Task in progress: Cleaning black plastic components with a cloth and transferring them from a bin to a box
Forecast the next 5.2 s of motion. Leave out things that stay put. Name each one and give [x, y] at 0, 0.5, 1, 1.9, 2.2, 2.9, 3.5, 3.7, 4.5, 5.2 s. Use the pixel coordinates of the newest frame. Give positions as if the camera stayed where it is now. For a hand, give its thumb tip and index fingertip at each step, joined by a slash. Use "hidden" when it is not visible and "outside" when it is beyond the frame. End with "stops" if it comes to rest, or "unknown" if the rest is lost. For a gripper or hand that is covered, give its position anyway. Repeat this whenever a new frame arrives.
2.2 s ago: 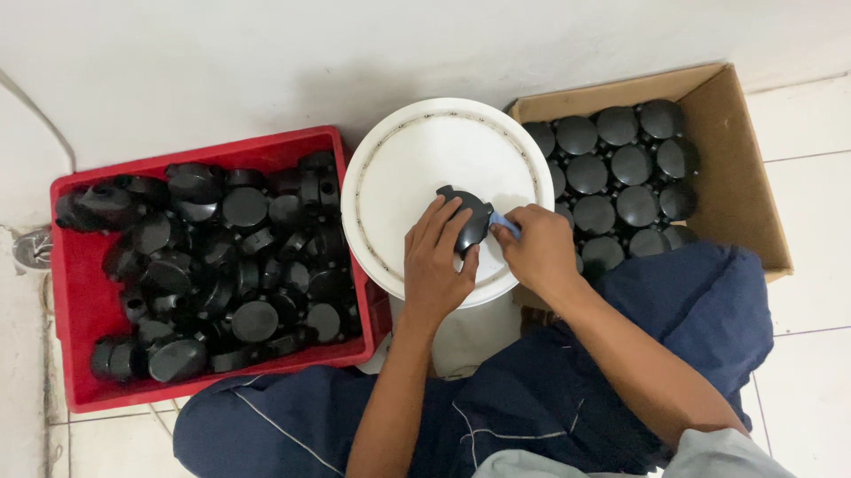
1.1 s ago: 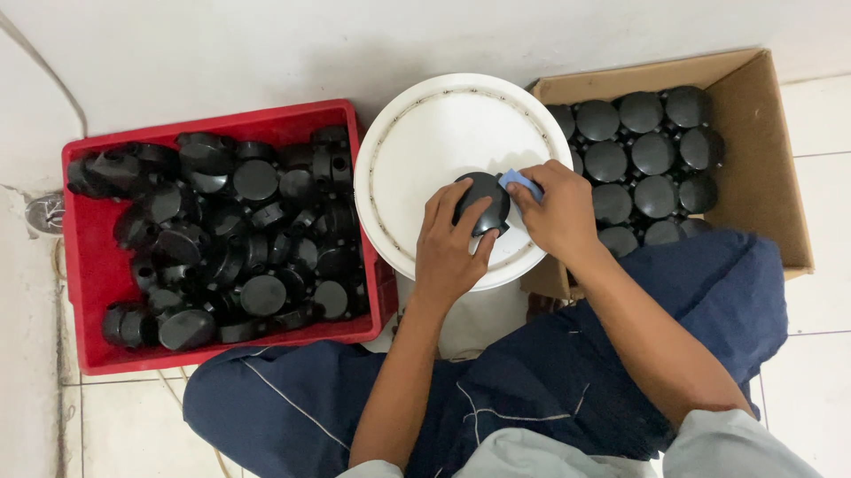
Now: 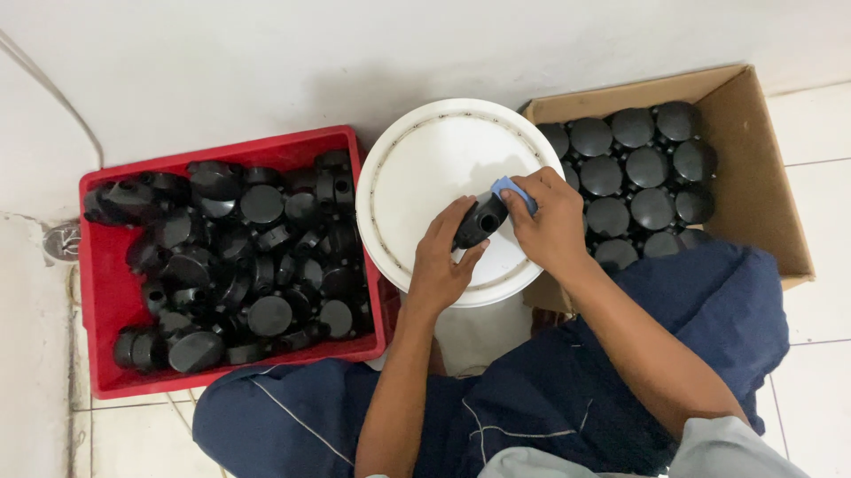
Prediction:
small blue cloth: [513, 194] [517, 194] [495, 216] [515, 239] [504, 245] [502, 210] [493, 242] [500, 235] [499, 225] [516, 210]
left hand: [486, 241]/[472, 198] [477, 244]/[465, 202] [486, 242]/[477, 210] [481, 238]/[462, 207] [481, 240]/[468, 213] [484, 240]/[473, 211] [482, 243]/[484, 217] [486, 248]/[485, 216] [493, 243]/[469, 208] [482, 234]/[456, 206]
right hand: [506, 191]/[505, 186] [514, 192]/[513, 188] [497, 215]/[499, 206] [509, 234]/[509, 227] [497, 238]/[499, 229] [492, 205]/[495, 198] [491, 252]/[472, 254] [503, 241]/[489, 237] [514, 225]/[497, 217] [529, 214]/[518, 205]

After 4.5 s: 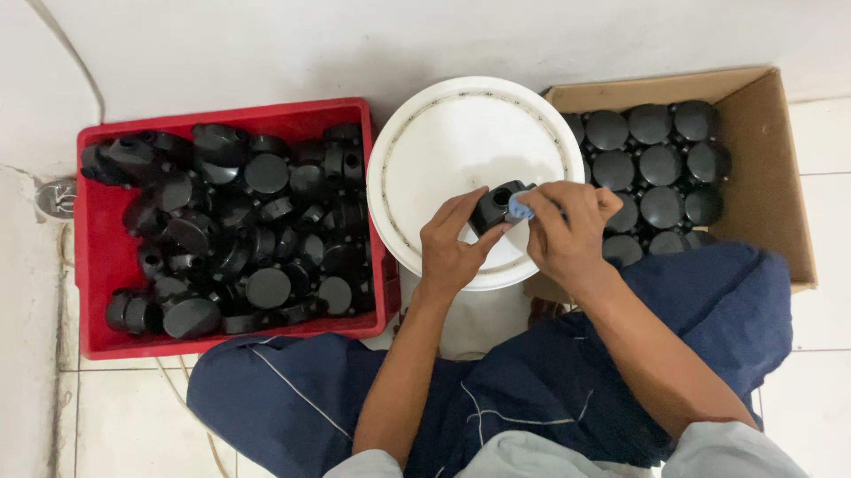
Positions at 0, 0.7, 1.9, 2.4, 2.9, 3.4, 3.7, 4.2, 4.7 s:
round black plastic junction box: [497, 208] [495, 202] [482, 195] stops
small blue cloth: [520, 207] [537, 194] [545, 203] [517, 223] [516, 218] [514, 220] [516, 218] [520, 222] [521, 228]
left hand: [510, 226]/[489, 188] [500, 216]/[475, 186] [496, 205]/[459, 175] [521, 222]/[513, 213] [516, 224]/[507, 208] [520, 228]/[506, 212] [523, 232]/[509, 213] stops
right hand: [535, 208]/[519, 199] [549, 200]/[540, 189] [550, 190]/[561, 183] [530, 208]/[543, 203] [515, 223]/[517, 205] [525, 228]/[538, 219] [525, 227]/[525, 223] [518, 230]/[524, 223] [520, 234]/[521, 229]

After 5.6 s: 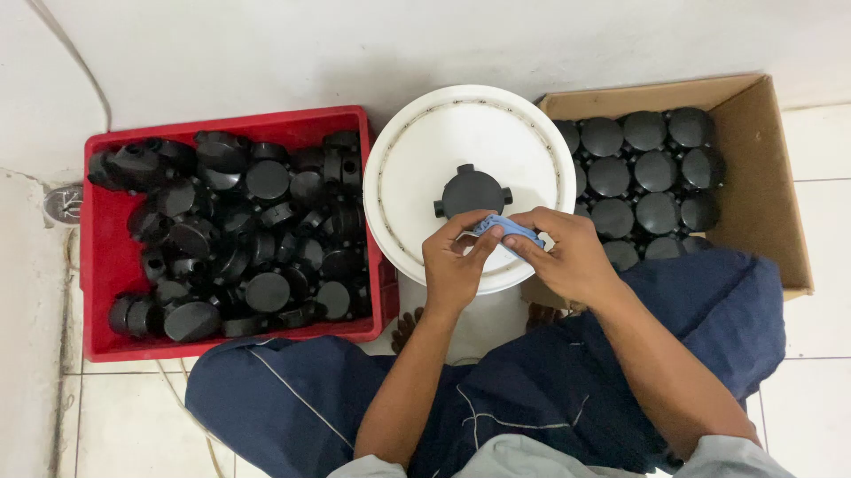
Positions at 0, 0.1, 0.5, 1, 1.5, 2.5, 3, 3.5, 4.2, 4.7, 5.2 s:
small blue cloth: [509, 230] [512, 233] [512, 208] [484, 201] [473, 206] [458, 206] [448, 193] [452, 185] [474, 210] [534, 175] [509, 164]
left hand: [500, 231]/[491, 215] [499, 231]/[490, 217] [487, 233]/[435, 173] [485, 240]/[452, 180] [482, 239]/[453, 178] [466, 227]/[445, 179] [459, 223]/[435, 172] [467, 226]/[434, 170] [476, 229]/[451, 174] [474, 208]/[455, 169] [448, 204]/[481, 202]
right hand: [508, 241]/[505, 222] [509, 241]/[507, 224] [509, 206]/[515, 192] [491, 215]/[486, 208] [480, 218]/[473, 211] [463, 221]/[459, 217] [456, 211]/[450, 206] [460, 201]/[454, 195] [478, 227]/[473, 222] [529, 174]/[527, 168] [507, 173]/[506, 164]

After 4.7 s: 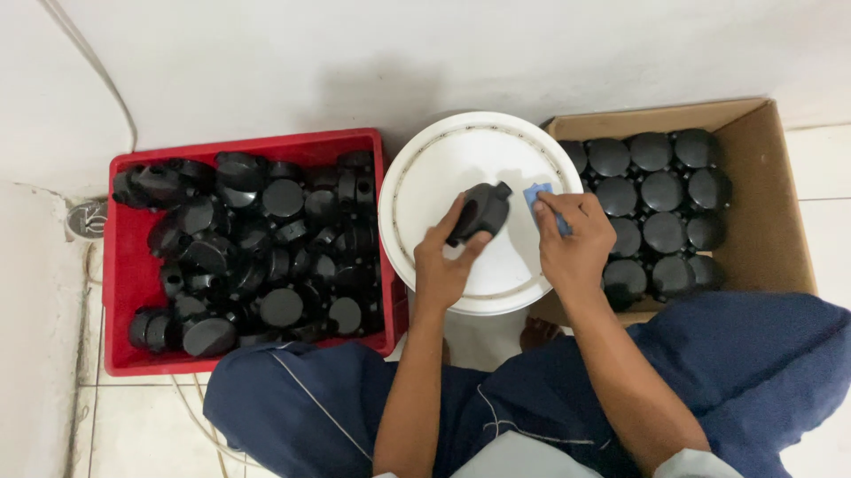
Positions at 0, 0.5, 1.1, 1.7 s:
round black plastic junction box: [480, 214] [494, 229] [484, 231] [489, 219]
small blue cloth: [544, 203] [520, 194] [515, 200] hidden
left hand: [486, 234]/[467, 195] [460, 228]/[492, 226] [451, 233]/[485, 231] [453, 229]/[500, 216]
right hand: [539, 202]/[537, 196] [518, 202]/[517, 193] [517, 203]/[515, 196] [531, 228]/[532, 201]

